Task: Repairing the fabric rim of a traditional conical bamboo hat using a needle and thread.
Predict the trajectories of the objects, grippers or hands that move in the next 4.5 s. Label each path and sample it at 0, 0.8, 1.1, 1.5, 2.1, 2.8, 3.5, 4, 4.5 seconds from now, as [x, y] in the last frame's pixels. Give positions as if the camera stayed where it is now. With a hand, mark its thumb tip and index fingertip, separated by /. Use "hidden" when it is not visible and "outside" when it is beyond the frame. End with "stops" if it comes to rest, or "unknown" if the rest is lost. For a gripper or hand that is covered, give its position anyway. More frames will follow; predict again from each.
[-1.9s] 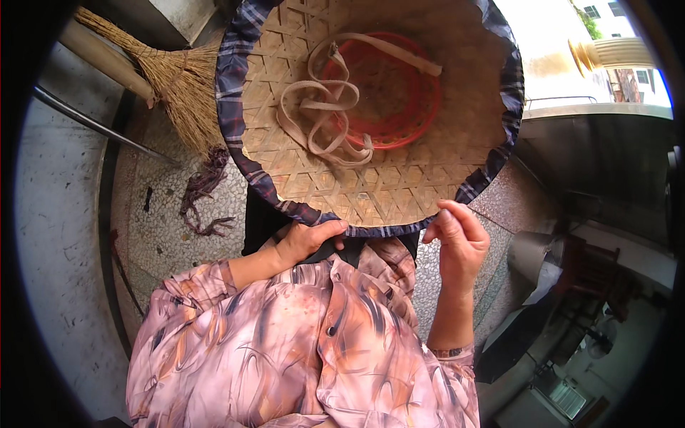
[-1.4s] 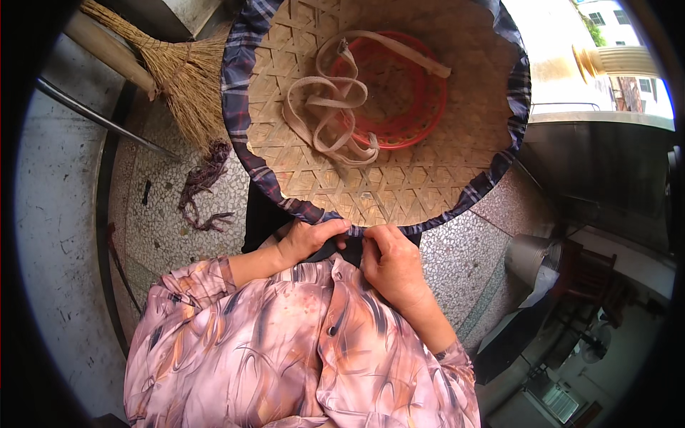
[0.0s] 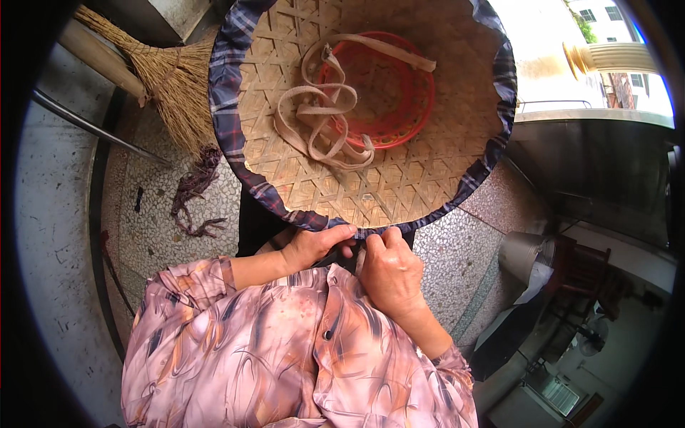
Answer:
left hand: [350, 226]/[353, 243] [342, 226]/[351, 236] [346, 212]/[355, 231] [334, 268]/[334, 247] [320, 224]/[339, 185] [326, 208]/[343, 182] [340, 225]/[346, 207] [339, 224]/[340, 216] [332, 214]/[328, 212]
right hand: [370, 248]/[374, 248] [380, 249]/[380, 240] [367, 241]/[358, 237] [371, 215]/[362, 222] [370, 216]/[358, 222] [369, 216]/[358, 221] [369, 217]/[359, 221] [369, 216]/[358, 221] [361, 222]/[350, 221]

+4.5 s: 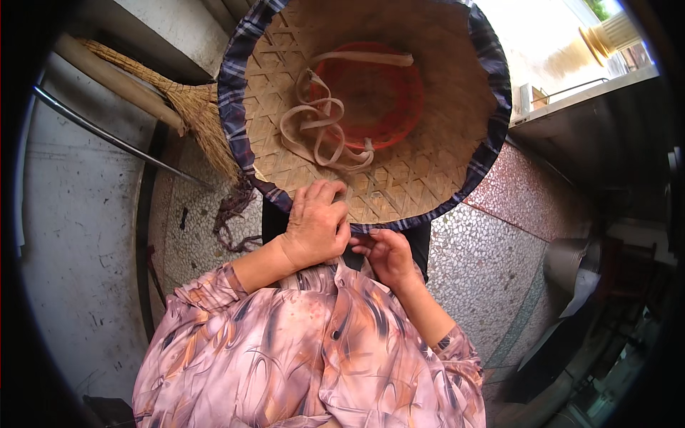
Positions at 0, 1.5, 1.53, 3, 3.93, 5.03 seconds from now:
left hand: [344, 223]/[338, 221] [348, 232]/[352, 237] [349, 233]/[352, 237] [348, 247]/[358, 245] [342, 232]/[357, 238] [349, 227]/[358, 234]
right hand: [375, 231]/[364, 231] [369, 249]/[367, 247] [372, 252]/[372, 247] [359, 235]/[358, 225] [364, 224]/[360, 201] [374, 197]/[372, 193]

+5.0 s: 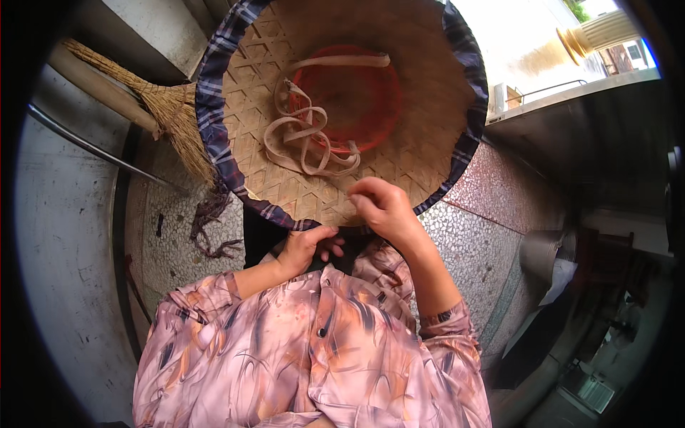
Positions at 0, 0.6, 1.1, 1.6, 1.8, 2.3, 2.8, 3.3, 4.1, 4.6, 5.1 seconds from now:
sewing needle with thread: [349, 197] hidden hidden hidden hidden [426, 264] [453, 220] [435, 253] [446, 208] [444, 199] [378, 240]
right hand: [357, 201]/[354, 198] [357, 261]/[349, 227] [356, 242]/[350, 216] [401, 243]/[406, 221] [374, 246]/[372, 224] [432, 267]/[425, 263] [460, 218]/[456, 217] [444, 257]/[442, 256] [455, 211]/[451, 211] [451, 203]/[444, 203] [389, 249]/[388, 242]

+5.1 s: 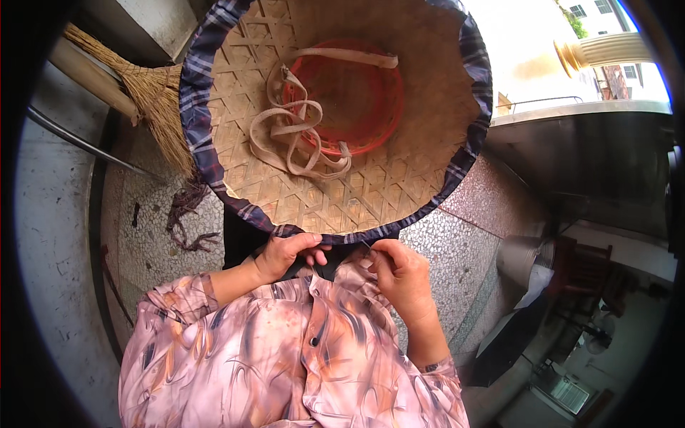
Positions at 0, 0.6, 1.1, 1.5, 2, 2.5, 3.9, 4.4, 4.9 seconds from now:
conical bamboo hat with plaid rim: [336, 103] [334, 114] [333, 116] [332, 114] [327, 113] [324, 112] [327, 111] stops
left hand: [312, 238]/[324, 249] [316, 243]/[328, 257] [318, 244]/[329, 257] [319, 244]/[328, 257] [323, 246]/[332, 259] [326, 247]/[336, 257] [327, 244]/[336, 251] [326, 242]/[334, 251] [332, 243]/[337, 251]
right hand: [377, 255]/[376, 248] [369, 253]/[369, 246] [367, 253]/[365, 245] [365, 253]/[363, 247] [363, 249]/[361, 241] [371, 254]/[374, 250] [365, 252]/[365, 250] [367, 244]/[369, 238] [366, 223]/[370, 225]

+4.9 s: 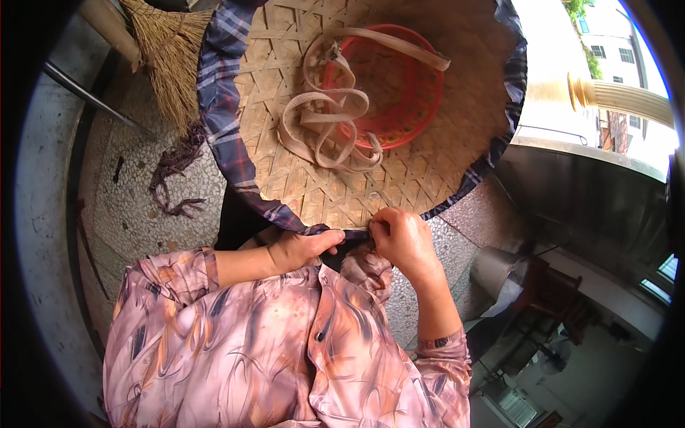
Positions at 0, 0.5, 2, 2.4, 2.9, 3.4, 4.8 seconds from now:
conical bamboo hat with plaid rim: [362, 96] [376, 95] [371, 86] [378, 88] [370, 88] [367, 86] [359, 93]
sewing needle with thread: hidden hidden hidden hidden [364, 197] [364, 186] [361, 237]
left hand: [338, 235]/[340, 243] [345, 245]/[338, 248] [335, 230]/[334, 237] [339, 232]/[336, 237] [334, 233]/[336, 234] [335, 227]/[334, 230] [324, 239]/[332, 236]
right hand: [378, 221]/[381, 224] [376, 228]/[379, 223] [373, 213]/[377, 215] [363, 217]/[371, 217] [373, 196]/[368, 196] [371, 190]/[367, 184] [367, 241]/[367, 237]

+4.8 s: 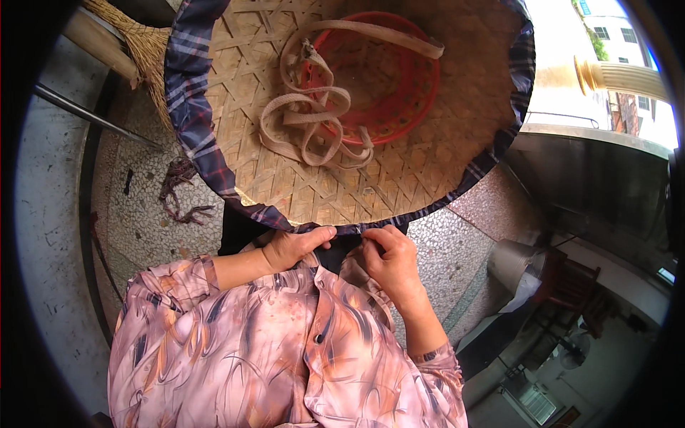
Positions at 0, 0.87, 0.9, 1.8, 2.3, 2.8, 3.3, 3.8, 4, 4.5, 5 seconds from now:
right hand: [368, 240]/[367, 235] [364, 236]/[367, 232] [364, 237]/[368, 232] [372, 262]/[370, 253] [375, 254]/[376, 248] [377, 248]/[376, 240] [375, 250]/[373, 238] [372, 249]/[371, 239] stops

